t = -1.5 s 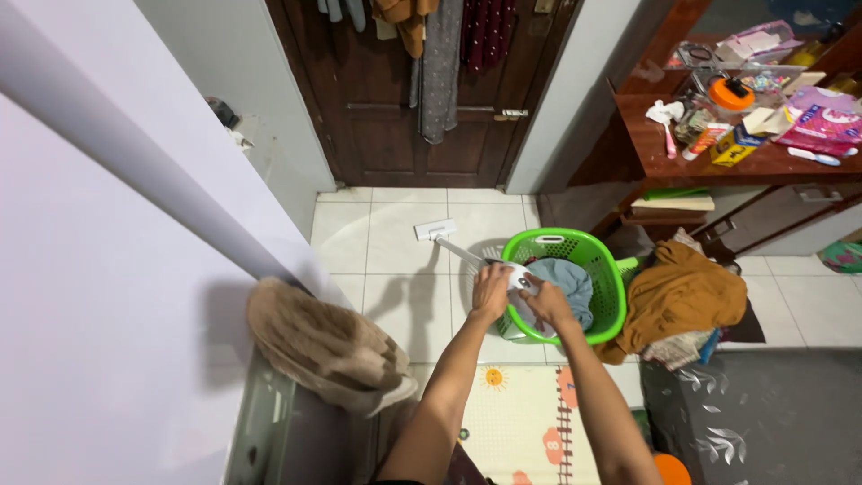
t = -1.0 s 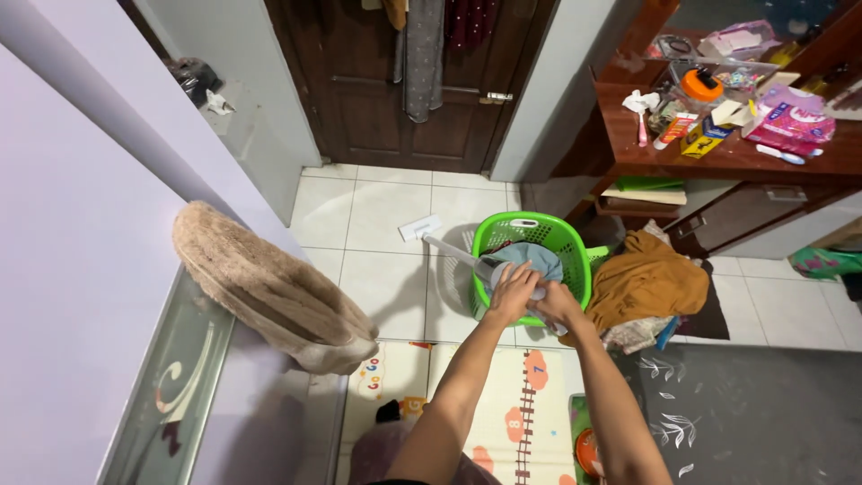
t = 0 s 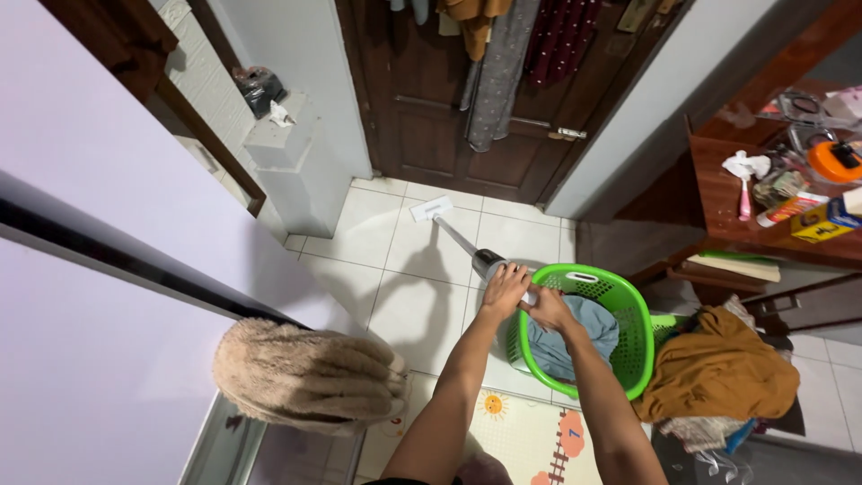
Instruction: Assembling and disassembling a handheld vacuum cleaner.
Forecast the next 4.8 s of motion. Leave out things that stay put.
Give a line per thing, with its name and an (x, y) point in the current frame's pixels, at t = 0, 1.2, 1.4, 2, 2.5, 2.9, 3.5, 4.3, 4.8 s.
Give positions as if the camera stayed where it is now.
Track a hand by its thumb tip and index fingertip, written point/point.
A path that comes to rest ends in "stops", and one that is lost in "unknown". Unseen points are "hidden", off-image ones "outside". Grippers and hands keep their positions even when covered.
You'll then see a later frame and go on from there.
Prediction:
white handheld vacuum body: (498, 271) (418, 258) (401, 254) (403, 248) (420, 260) (422, 250) (396, 237) (372, 223) (363, 229)
white vacuum tube with floor head: (450, 230) (373, 222) (361, 215) (367, 221) (380, 232) (379, 226) (372, 202) (349, 192) (342, 197)
left hand: (519, 293)/(528, 277) (441, 285)/(445, 262) (425, 286)/(425, 258) (431, 296)/(419, 248) (459, 313)/(436, 262) (456, 302)/(451, 254) (415, 300)/(414, 239) (388, 279)/(377, 225) (372, 255)/(363, 250)
right hand: (516, 302)/(520, 288) (436, 289)/(440, 276) (418, 287)/(417, 270) (413, 278)/(420, 270) (440, 288)/(435, 267) (442, 278)/(446, 268) (403, 258)/(413, 257) (375, 231)/(390, 220) (361, 238)/(384, 225)

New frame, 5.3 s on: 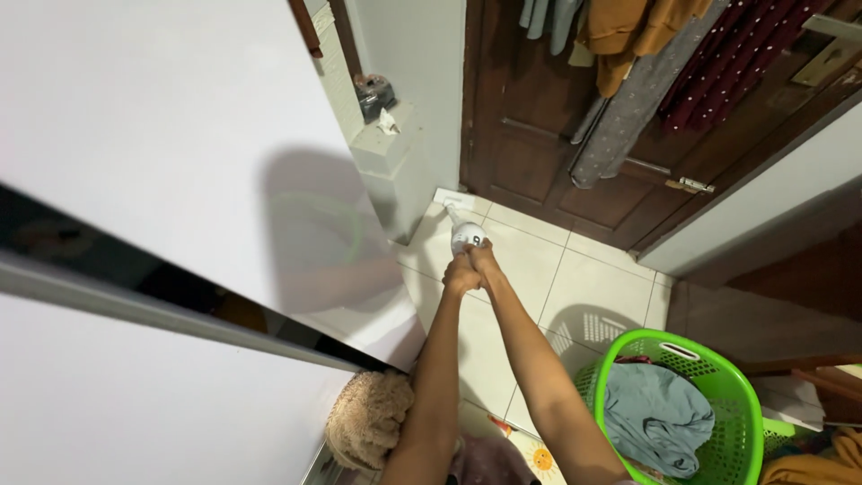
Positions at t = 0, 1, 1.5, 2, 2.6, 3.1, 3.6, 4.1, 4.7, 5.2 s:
white handheld vacuum body: (469, 240) (469, 290) (486, 366) (477, 344) (479, 271) (480, 286) (486, 384) (484, 458) (490, 393) (482, 317)
white vacuum tube with floor head: (454, 214) (450, 258) (449, 331) (447, 311) (452, 238) (456, 253) (452, 341) (448, 422) (451, 348) (451, 274)
left hand: (482, 285)/(468, 257) (487, 330)/(464, 310) (516, 437)/(495, 408) (504, 404)/(486, 380) (500, 317)/(476, 291) (502, 328)/(485, 317) (511, 443)/(481, 406) outside (516, 464)/(503, 433) (504, 368)/(486, 345)
right hand: (466, 241)/(487, 236) (466, 294)/(479, 287) (487, 370)/(508, 352) (475, 351)/(491, 336) (477, 282)/(491, 273) (481, 293)/(490, 286) (487, 393)/(502, 373) (487, 466)/(504, 442) (490, 397)/(511, 381) (483, 323)/(499, 313)

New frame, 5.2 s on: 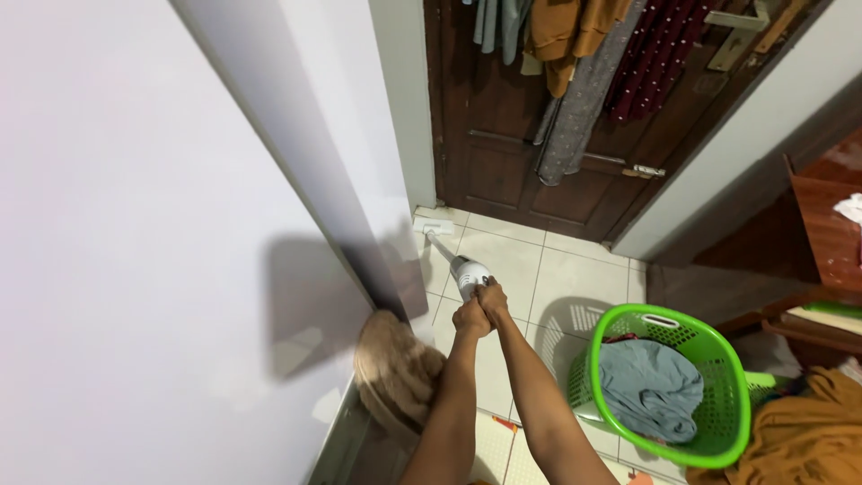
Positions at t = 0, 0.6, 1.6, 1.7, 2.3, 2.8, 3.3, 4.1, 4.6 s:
white handheld vacuum body: (473, 279) (469, 253) (526, 364) (524, 363) (499, 287) (490, 267) (521, 299) (549, 349) (550, 341)
white vacuum tube with floor head: (440, 245) (446, 218) (492, 330) (494, 331) (478, 255) (466, 233) (483, 260) (497, 295) (497, 288)
left hand: (499, 316)/(480, 301) (488, 264)/(492, 265) (575, 411)/(560, 380) (572, 409)/(557, 378) (531, 319)/(524, 309) (505, 282)/(513, 276) (545, 341)/(545, 324) (579, 386)/(580, 383) (584, 376)/(583, 376)
right hand: (475, 285)/(487, 277) (469, 267)/(481, 246) (529, 384)/(539, 352) (525, 380)/(536, 348) (498, 309)/(507, 282) (490, 286)/(500, 262) (523, 314)/(532, 288) (550, 345)/(560, 364) (552, 339)/(556, 355)

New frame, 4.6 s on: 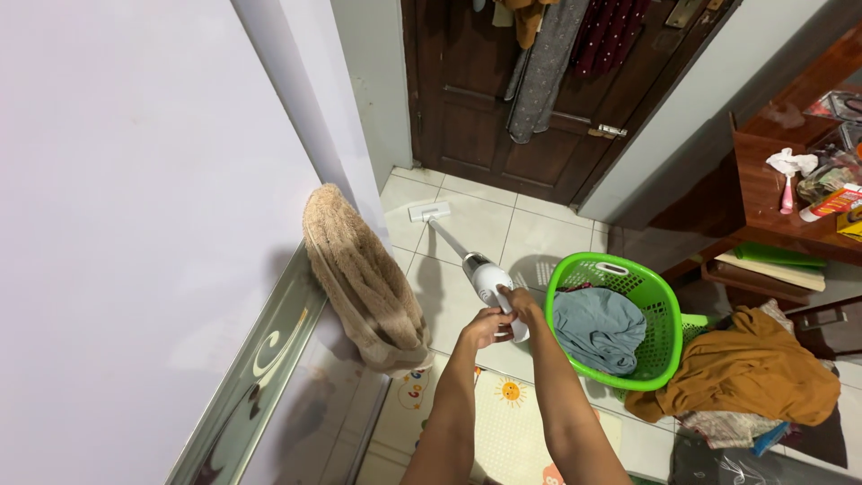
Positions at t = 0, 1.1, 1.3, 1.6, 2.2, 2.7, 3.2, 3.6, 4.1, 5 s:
white handheld vacuum body: (493, 284) (503, 293) (508, 291) (528, 311) (567, 365) (582, 400) (567, 421) (558, 433) (553, 437) (551, 435)
white vacuum tube with floor head: (444, 234) (454, 236) (456, 237) (467, 246) (482, 267) (489, 287) (482, 300) (471, 309) (467, 307) (466, 300)
left hand: (519, 313)/(519, 313) (529, 325)/(528, 323) (518, 317)/(521, 321) (500, 291)/(494, 314) (544, 318)/(532, 335) (542, 361)/(545, 369) (523, 376)/(525, 378) (521, 366)/(520, 369) (515, 368)/(515, 372) (514, 358)/(516, 364)
right hand: (497, 285)/(501, 301) (509, 291)/(510, 307) (498, 300)/(519, 317) (526, 323)/(539, 329) (574, 371)/(593, 371) (523, 358)/(545, 335) (527, 387)/(539, 373) (518, 403)/(531, 386) (511, 407)/(525, 385) (508, 397)/(523, 387)

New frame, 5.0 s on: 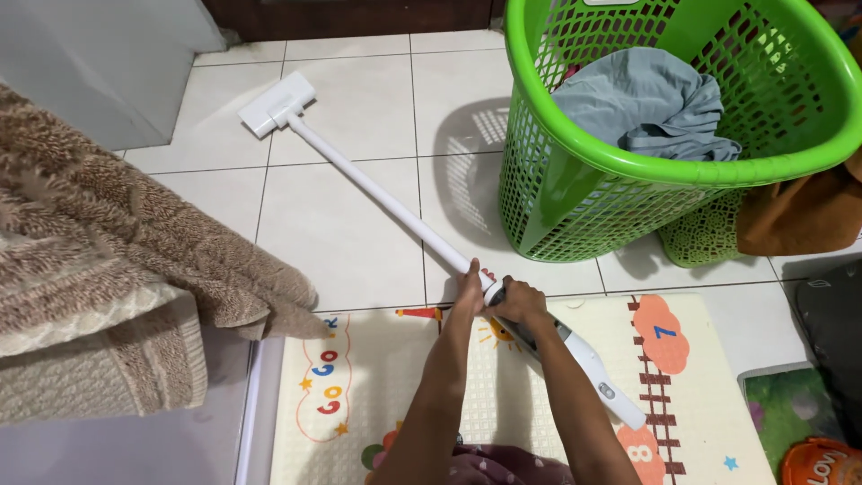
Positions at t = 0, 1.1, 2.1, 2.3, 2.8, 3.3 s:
white handheld vacuum body: (574, 352) (593, 350) (588, 371) (596, 371) (537, 367) (559, 367)
white vacuum tube with floor head: (369, 186) (354, 190) (362, 193) (360, 194) (341, 199) (343, 197)
left hand: (476, 253)/(483, 262) (462, 230)/(460, 246) (465, 242)/(460, 252) (461, 240)/(458, 249) (429, 238)/(425, 246) (430, 261)/(427, 265)

